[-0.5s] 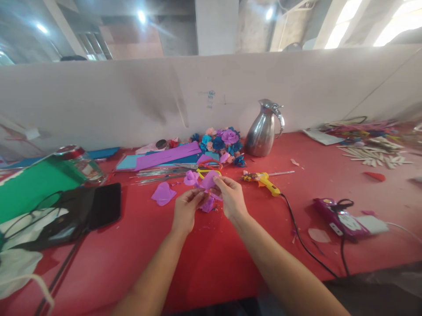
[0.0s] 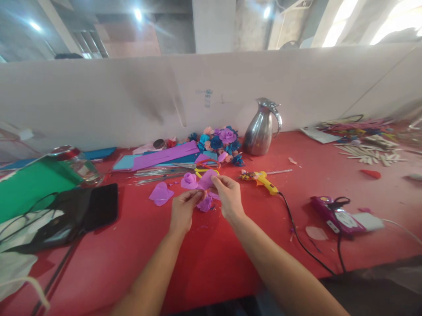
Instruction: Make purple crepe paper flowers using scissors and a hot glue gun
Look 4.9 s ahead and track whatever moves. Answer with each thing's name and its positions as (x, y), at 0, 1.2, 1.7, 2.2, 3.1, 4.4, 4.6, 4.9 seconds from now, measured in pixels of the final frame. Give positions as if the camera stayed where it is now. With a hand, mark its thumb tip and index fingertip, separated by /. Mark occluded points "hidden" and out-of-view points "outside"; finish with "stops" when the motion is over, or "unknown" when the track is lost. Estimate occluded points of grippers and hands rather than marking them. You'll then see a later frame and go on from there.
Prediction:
left hand: (204, 193)/(203, 191) (205, 194)/(204, 190) (204, 195)/(203, 190) (204, 196)/(204, 192) (204, 194)/(205, 191) (197, 190)/(198, 188) (196, 190)/(198, 189) (194, 192)/(195, 192)
right hand: (212, 177)/(211, 181) (206, 186)/(200, 185) (201, 191)/(199, 186) (199, 191)/(198, 192) (198, 193)/(198, 192) (198, 191)/(199, 191) (199, 191)/(200, 192) (199, 191)/(197, 190)

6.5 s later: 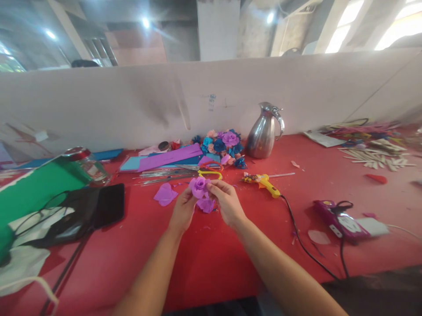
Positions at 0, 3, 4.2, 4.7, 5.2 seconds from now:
purple crepe paper flower: (198, 187) (197, 185) hidden (164, 181) (170, 180)
yellow-handled scissors: (204, 172) (204, 172) (198, 174) (191, 167) (198, 199)
right hand: (208, 185)/(206, 188) (206, 192)/(205, 202) (211, 176)/(208, 170) (206, 166)/(196, 155) (203, 207)/(201, 196)

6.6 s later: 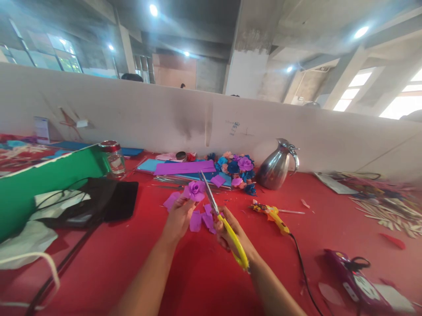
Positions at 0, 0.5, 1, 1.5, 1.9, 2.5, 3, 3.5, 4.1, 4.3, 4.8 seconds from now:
purple crepe paper flower: (195, 190) (192, 190) (188, 188) (189, 188) (190, 189) (190, 188) (185, 186) (193, 187) (216, 195) (217, 195) (212, 199)
yellow-handled scissors: (222, 219) (221, 219) (223, 220) (224, 220) (225, 219) (223, 219) (221, 205) (208, 190) (227, 191) stops
left hand: (197, 198)/(193, 198) (195, 196)/(192, 199) (190, 195)/(187, 195) (190, 194)/(189, 190) (191, 194)/(190, 191) (190, 194)/(189, 193) (188, 192)/(189, 187) (192, 195)/(191, 199) (214, 206)/(214, 209) (216, 207)/(216, 208) (213, 206)/(213, 202)
right hand: (217, 220)/(213, 218) (213, 222)/(213, 220) (223, 222)/(213, 224) (223, 223)/(213, 223) (220, 221)/(214, 222) (220, 220)/(213, 222) (214, 206)/(217, 205) (211, 189)/(211, 184) (214, 206)/(212, 205) (215, 206)/(214, 205) (225, 203)/(219, 203)

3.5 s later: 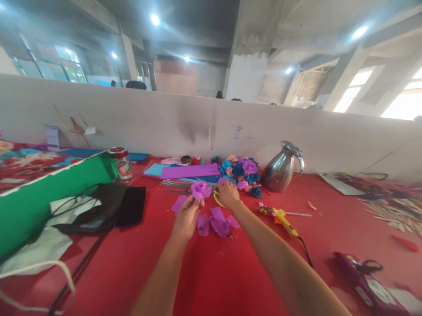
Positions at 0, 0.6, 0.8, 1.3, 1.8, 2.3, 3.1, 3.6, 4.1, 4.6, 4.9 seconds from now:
purple crepe paper flower: (201, 190) (224, 199) (225, 199) (221, 203) (222, 204) (223, 204) (220, 200) (222, 200) (219, 203) (220, 205) (217, 202)
yellow-handled scissors: (215, 193) (232, 195) stops
left hand: (201, 199)/(200, 203) (223, 210)/(223, 213) (225, 211)/(225, 211) (222, 210)/(221, 205) (223, 212)/(221, 207) (224, 212)/(225, 208) (222, 210)/(220, 208) (222, 212)/(220, 210) (223, 213)/(222, 208) (223, 211)/(219, 219) (222, 213)/(218, 215)
right hand: (218, 193)/(217, 187) (223, 209)/(220, 208) (224, 209)/(222, 209) (234, 206)/(228, 207) (237, 207)/(233, 203) (230, 210)/(231, 214) (227, 213)/(226, 211) (226, 212)/(225, 210) (231, 211)/(230, 214) (225, 214)/(227, 229) (220, 219)/(215, 231)

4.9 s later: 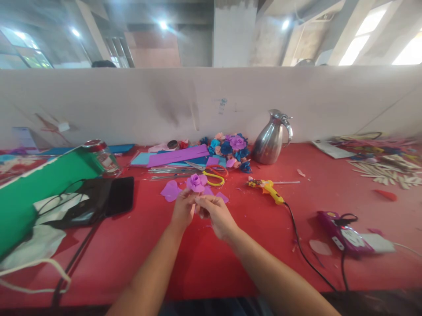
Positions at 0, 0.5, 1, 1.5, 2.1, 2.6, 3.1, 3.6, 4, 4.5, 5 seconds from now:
purple crepe paper flower: (196, 183) (184, 175) (178, 174) (179, 174) (195, 186) (201, 193) (195, 180) (194, 176) (210, 180) (218, 184) (225, 193)
purple crepe paper petal: hidden hidden (194, 203) (195, 202) (203, 190) (206, 187) (206, 191) (210, 193) (218, 200) (228, 201) (238, 212)
left hand: (203, 192)/(201, 195) (190, 184)/(187, 185) (185, 182)/(183, 183) (186, 182)/(183, 184) (196, 191)/(195, 189) (199, 194)/(200, 196) (196, 187)/(197, 186) (209, 191)/(200, 189) (221, 190)/(218, 188) (230, 193)/(225, 193) (237, 202)/(230, 205)
right hand: (197, 199)/(195, 210) (204, 197)/(201, 203) (197, 211)/(195, 207) (201, 204)/(196, 206) (209, 192)/(211, 190) (210, 191)/(211, 190) (211, 187)/(211, 192) (215, 186)/(216, 188) (219, 194)/(221, 197) (236, 199)/(238, 202) (268, 188)/(273, 190)

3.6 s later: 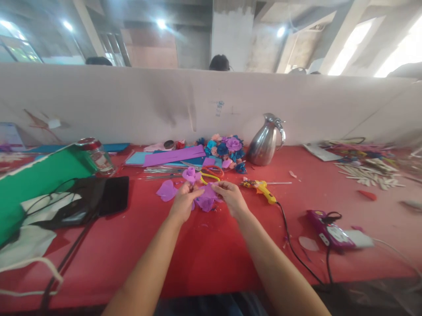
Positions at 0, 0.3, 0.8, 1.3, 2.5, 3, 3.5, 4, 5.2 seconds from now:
purple crepe paper flower: (191, 176) (206, 180) (214, 184) (221, 193) (220, 195) (222, 194) (221, 195) (221, 195) (200, 190)
yellow hot glue gun: (262, 188) (262, 188) (262, 188) (265, 182) (259, 217) (259, 217) (263, 215) (267, 211) (264, 184)
purple crepe paper petal: (206, 192) (214, 199) (224, 201) (233, 212) (230, 211) (230, 210) (231, 211) (232, 212) (214, 196)
left hand: (205, 191)/(197, 188) (217, 190)/(214, 188) (226, 193)/(221, 193) (232, 202)/(226, 204) (227, 205)/(225, 210) (227, 210)/(225, 211) (228, 210)/(226, 211) (228, 210)/(227, 211) (209, 198)/(202, 203)
right hand: (211, 186)/(213, 188) (215, 194)/(218, 196) (232, 199)/(233, 201) (262, 188)/(267, 190) (252, 224)/(266, 239) (252, 225)/(267, 239) (256, 221)/(269, 236) (259, 216)/(271, 232) (213, 197)/(208, 196)

